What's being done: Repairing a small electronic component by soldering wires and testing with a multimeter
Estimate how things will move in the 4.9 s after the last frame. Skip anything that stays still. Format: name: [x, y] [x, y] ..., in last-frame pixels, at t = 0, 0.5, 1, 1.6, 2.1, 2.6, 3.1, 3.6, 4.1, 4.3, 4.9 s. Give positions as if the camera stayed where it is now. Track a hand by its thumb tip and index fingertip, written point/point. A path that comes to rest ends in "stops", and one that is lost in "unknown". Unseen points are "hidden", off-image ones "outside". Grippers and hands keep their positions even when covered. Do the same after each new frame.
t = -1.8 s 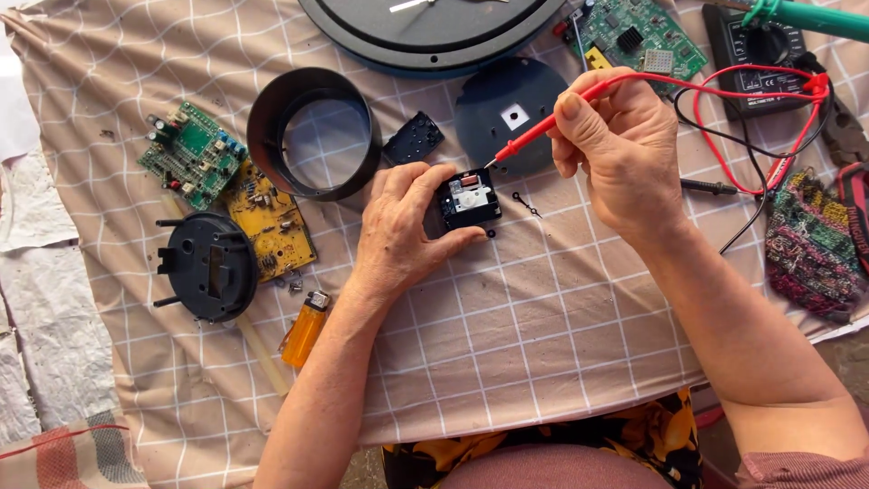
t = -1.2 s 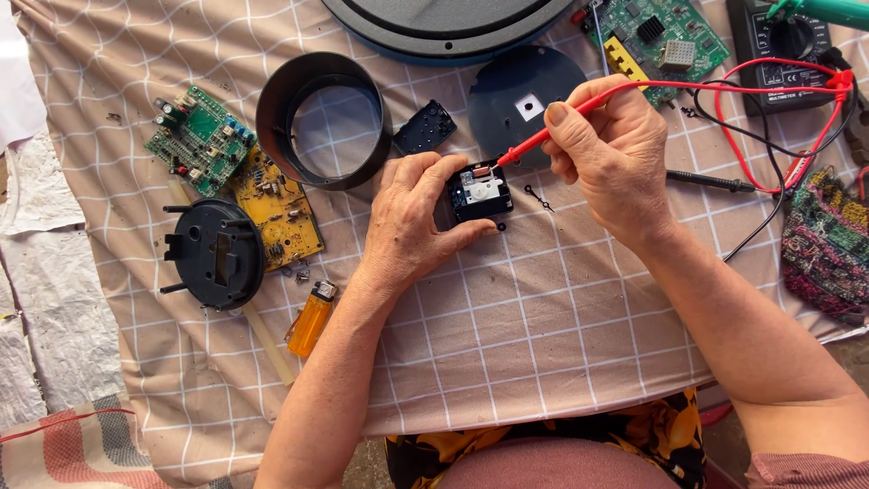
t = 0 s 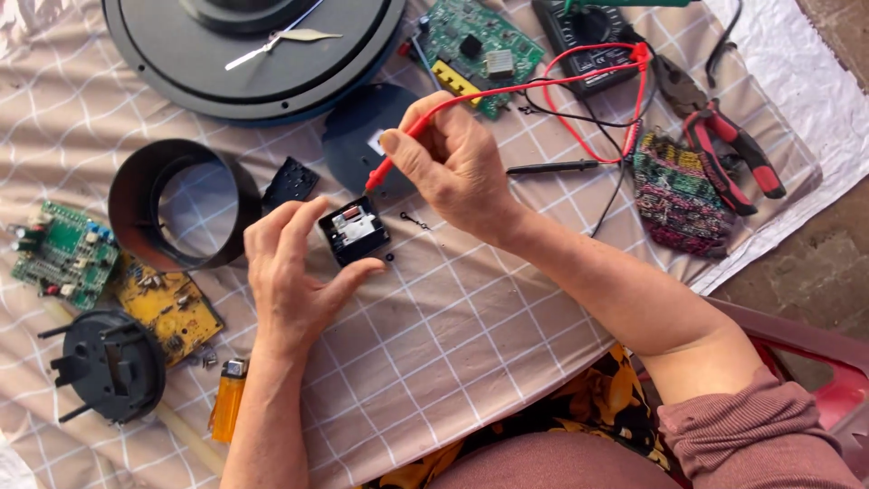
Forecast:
red multimeter probe: [402, 145] [477, 49] outside [571, 9] [406, 144] [401, 163] stops
black multimeter probe: [547, 167] [547, 167] [493, 209] [402, 280] [237, 279] [290, 260] stops
left hand: [375, 259]/[320, 203] [395, 227]/[397, 217] [538, 182]/[538, 189] [379, 271]/[396, 237] [252, 268]/[243, 244] [299, 262]/[302, 245] [315, 257]/[311, 239] stops
right hand: [385, 136]/[403, 139] [464, 45]/[478, 58] outside outside/[581, 17] [407, 109]/[422, 122] [398, 126]/[404, 143] [390, 127]/[397, 150] [392, 127]/[400, 149] [393, 133]/[403, 146] stops

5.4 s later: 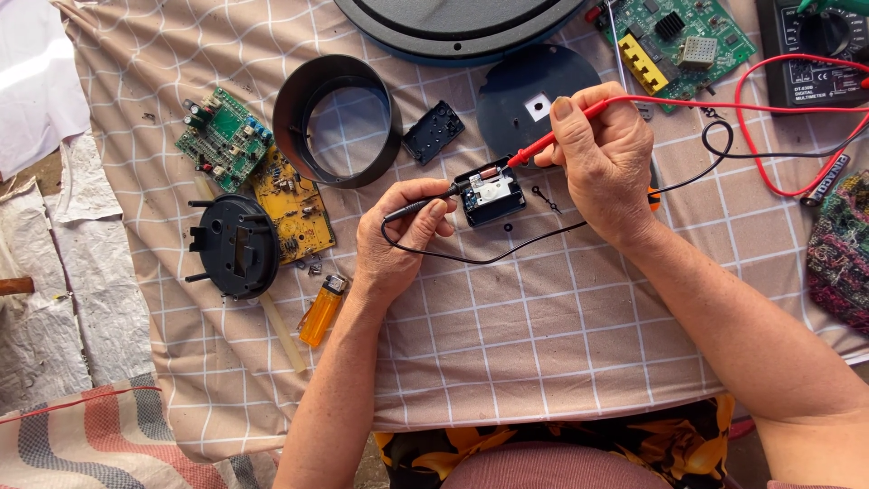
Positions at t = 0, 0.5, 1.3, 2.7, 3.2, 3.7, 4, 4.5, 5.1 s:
black multimeter probe: [417, 205] [417, 205] [414, 216] [426, 219] [427, 220] [426, 221] [427, 220] [427, 220] [416, 225]
left hand: [441, 205]/[443, 186] [443, 205]/[443, 186] [435, 214]/[439, 201] [446, 215]/[451, 209] [446, 215]/[452, 210] [447, 215]/[452, 209] [447, 215]/[453, 209] [448, 215]/[453, 209] [437, 218]/[441, 210]

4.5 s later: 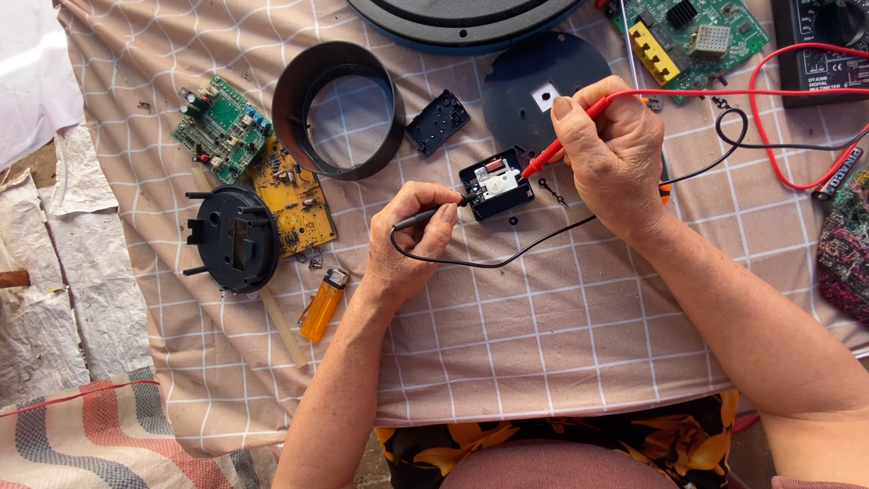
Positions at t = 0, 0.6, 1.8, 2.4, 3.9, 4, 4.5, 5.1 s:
left hand: [452, 208]/[457, 202] [441, 211]/[446, 203] [447, 201]/[451, 196] [446, 202]/[451, 195] [448, 202]/[453, 195] [448, 203]/[453, 196] [443, 201]/[445, 188] [447, 200]/[449, 187]
right hand: [561, 99]/[568, 122] [584, 87]/[587, 110] [572, 90]/[578, 108] [565, 95]/[575, 112] [562, 94]/[573, 112] [561, 95]/[573, 113] [582, 84]/[589, 106] [571, 90]/[578, 106]

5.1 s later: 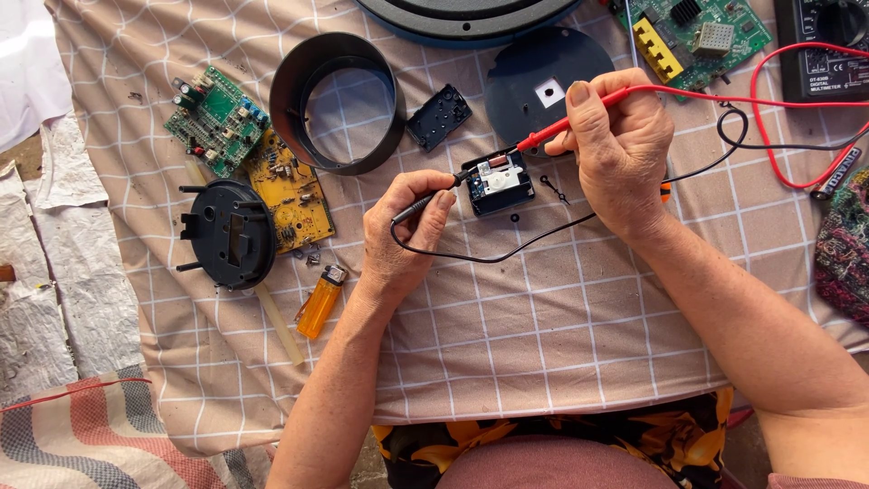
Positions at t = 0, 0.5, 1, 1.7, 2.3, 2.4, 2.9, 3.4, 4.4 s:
red multimeter probe: [566, 122] [565, 123] [572, 120] [569, 135] [564, 134] [564, 134] [575, 130] [563, 148] [570, 137]
black multimeter probe: [425, 200] [426, 201] [419, 202] [430, 219] [429, 217] [429, 218] [423, 222] [446, 228] [428, 218]
left hand: [448, 195]/[450, 182] [449, 197]/[450, 183] [442, 197]/[443, 183] [455, 214]/[462, 204] [453, 210]/[459, 202] [454, 211]/[460, 203] [445, 216]/[452, 206] [464, 227]/[474, 221] [449, 209]/[454, 206]
right hand: [576, 85]/[581, 102] [574, 86]/[582, 102] [585, 83]/[591, 101] [579, 90]/[581, 113] [573, 92]/[578, 113] [572, 92]/[578, 113] [585, 87]/[588, 111] [564, 105]/[570, 125] [576, 92]/[580, 117]

